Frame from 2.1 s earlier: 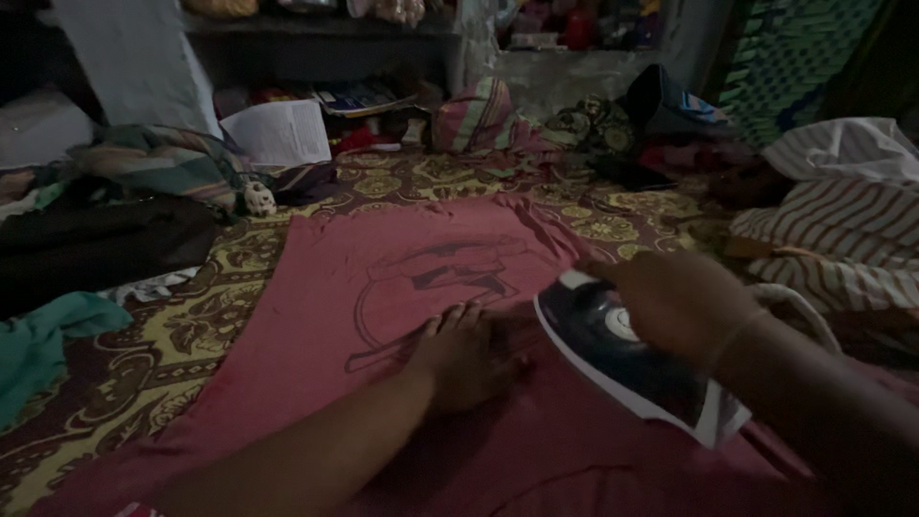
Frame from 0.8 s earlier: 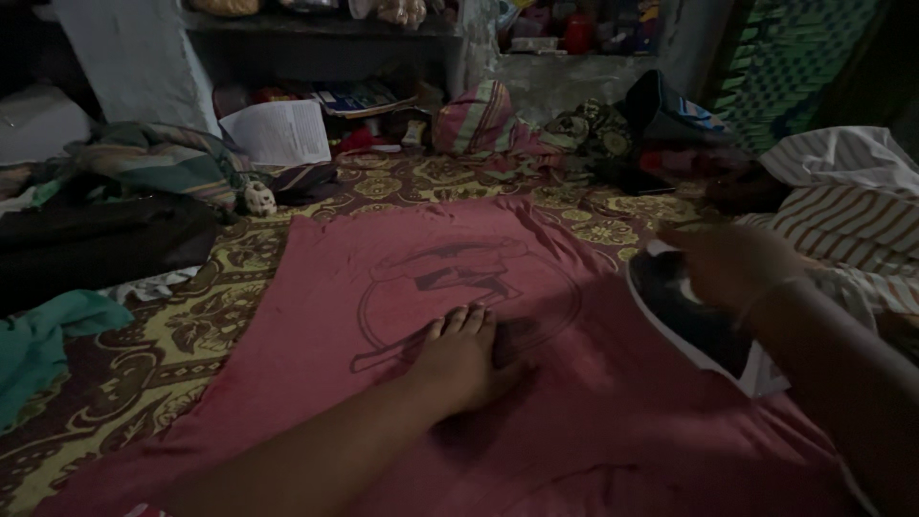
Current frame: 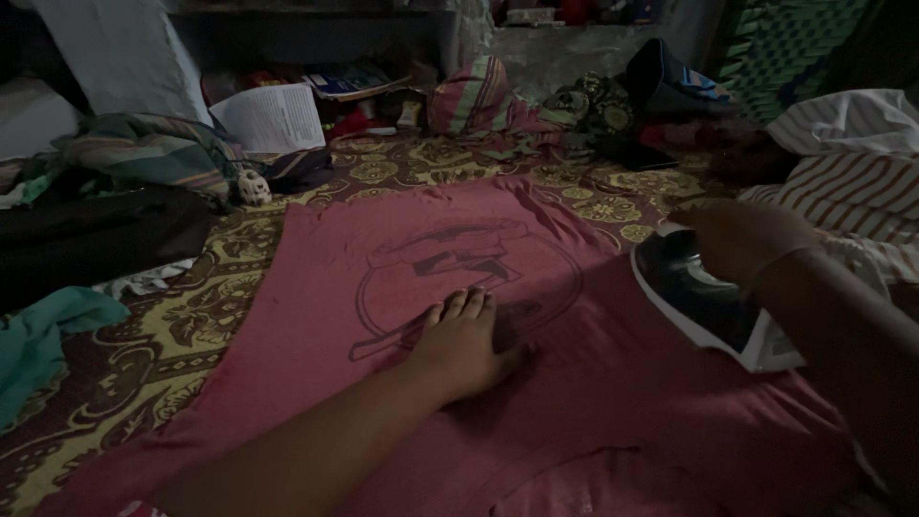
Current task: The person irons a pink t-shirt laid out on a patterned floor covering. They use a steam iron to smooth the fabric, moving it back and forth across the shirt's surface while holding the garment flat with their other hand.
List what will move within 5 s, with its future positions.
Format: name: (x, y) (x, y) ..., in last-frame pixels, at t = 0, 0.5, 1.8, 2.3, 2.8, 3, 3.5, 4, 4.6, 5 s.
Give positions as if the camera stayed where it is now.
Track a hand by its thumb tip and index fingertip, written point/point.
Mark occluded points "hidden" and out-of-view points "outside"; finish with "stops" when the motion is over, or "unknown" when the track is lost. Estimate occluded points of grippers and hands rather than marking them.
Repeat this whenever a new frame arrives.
black and white steam iron: (711, 292) (652, 319) (649, 333) (682, 302) (656, 313) (700, 292) (618, 311) (719, 284) (630, 341) (715, 296)
left hand: (531, 348)/(483, 292) (528, 352)/(488, 295) (501, 339)/(491, 299) (506, 339)/(489, 302) (498, 332)/(489, 299) (497, 330)/(486, 295) (508, 339)/(491, 294) (500, 333)/(484, 293) stops
right hand: (712, 236)/(661, 206) (642, 287)/(589, 236) (654, 285)/(588, 251) (680, 264)/(627, 222) (668, 266)/(604, 235) (703, 243)/(653, 210) (636, 264)/(567, 229) (723, 235)/(682, 202) (639, 297)/(567, 254) (705, 246)/(659, 211)

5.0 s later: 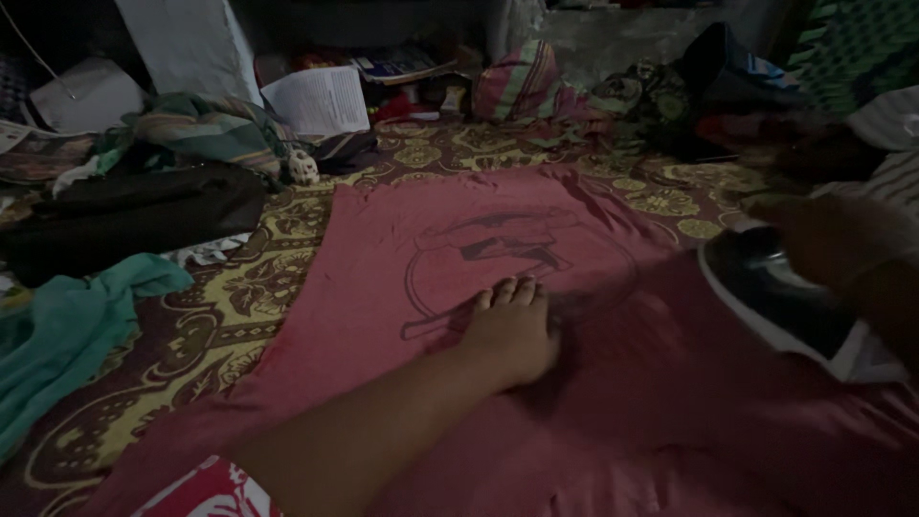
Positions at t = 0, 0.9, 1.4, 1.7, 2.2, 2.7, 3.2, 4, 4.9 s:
black and white steam iron: (793, 297) (703, 334) (770, 302) (731, 323) (710, 338) (712, 335) (710, 345) (700, 469) (672, 376)
left hand: (553, 324)/(536, 283) (559, 325)/(541, 292) (559, 320)/(539, 282) (562, 327)/(541, 291) (558, 324)/(541, 290) (557, 326)/(543, 292) (519, 397)/(500, 345) (474, 423)/(472, 357) (370, 445)/(371, 382)
right hand: (785, 243)/(732, 204) (712, 282)/(644, 237) (785, 256)/(716, 207) (736, 283)/(665, 236) (727, 298)/(644, 250) (692, 292)/(680, 267) (684, 304)/(634, 279) (673, 451)/(617, 390) (629, 350)/(582, 297)

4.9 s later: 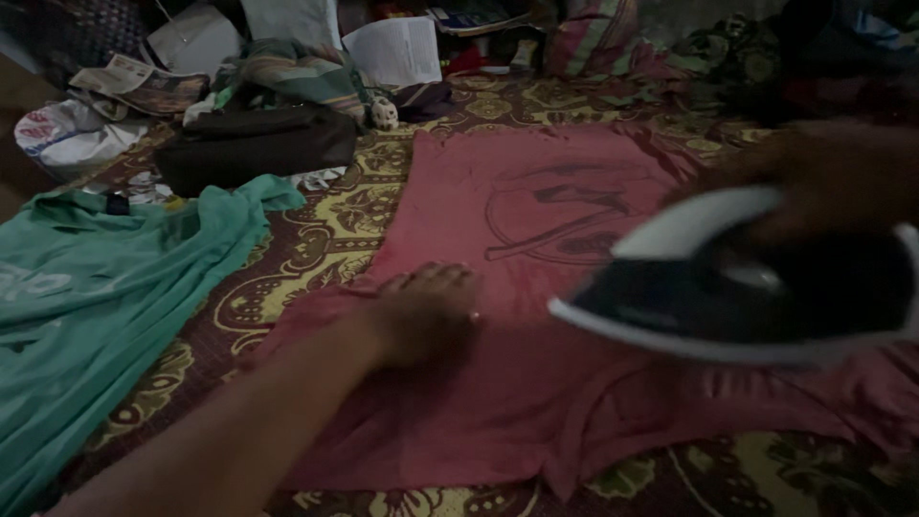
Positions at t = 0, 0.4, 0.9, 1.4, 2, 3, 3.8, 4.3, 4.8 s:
black and white steam iron: (747, 284) (625, 267) (626, 314) (611, 344) (555, 241) (483, 200) (628, 224) (613, 291) (647, 291)
left hand: (477, 322)/(473, 281) (453, 315)/(446, 279) (433, 322)/(449, 277) (442, 307)/(442, 269) (455, 305)/(418, 266) (469, 292)/(435, 247) (451, 287)/(402, 247) (436, 299)/(420, 258) (480, 328)/(474, 307)
right hand: (711, 260)/(669, 219) (595, 254)/(563, 223) (596, 304)/(551, 269) (597, 333)/(531, 293) (514, 214)/(486, 176) (452, 177)/(460, 159) (596, 191)/(591, 163) (571, 270)/(528, 234) (625, 261)/(567, 224)

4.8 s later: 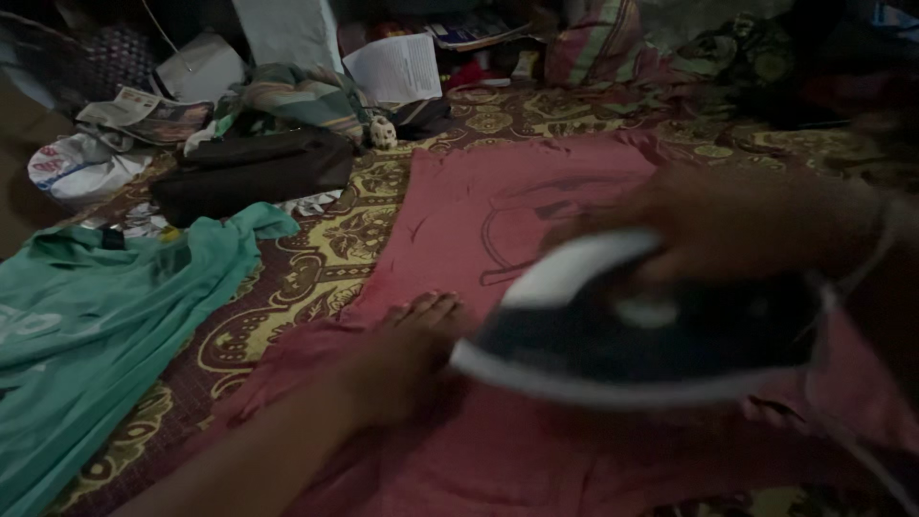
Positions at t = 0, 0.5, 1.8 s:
black and white steam iron: (643, 326) (710, 260) (800, 266)
left hand: (466, 364)/(462, 338) (510, 316)/(487, 277) (572, 274)/(570, 245)
right hand: (617, 294)/(553, 252) (670, 236)/(644, 199) (750, 219)/(771, 194)

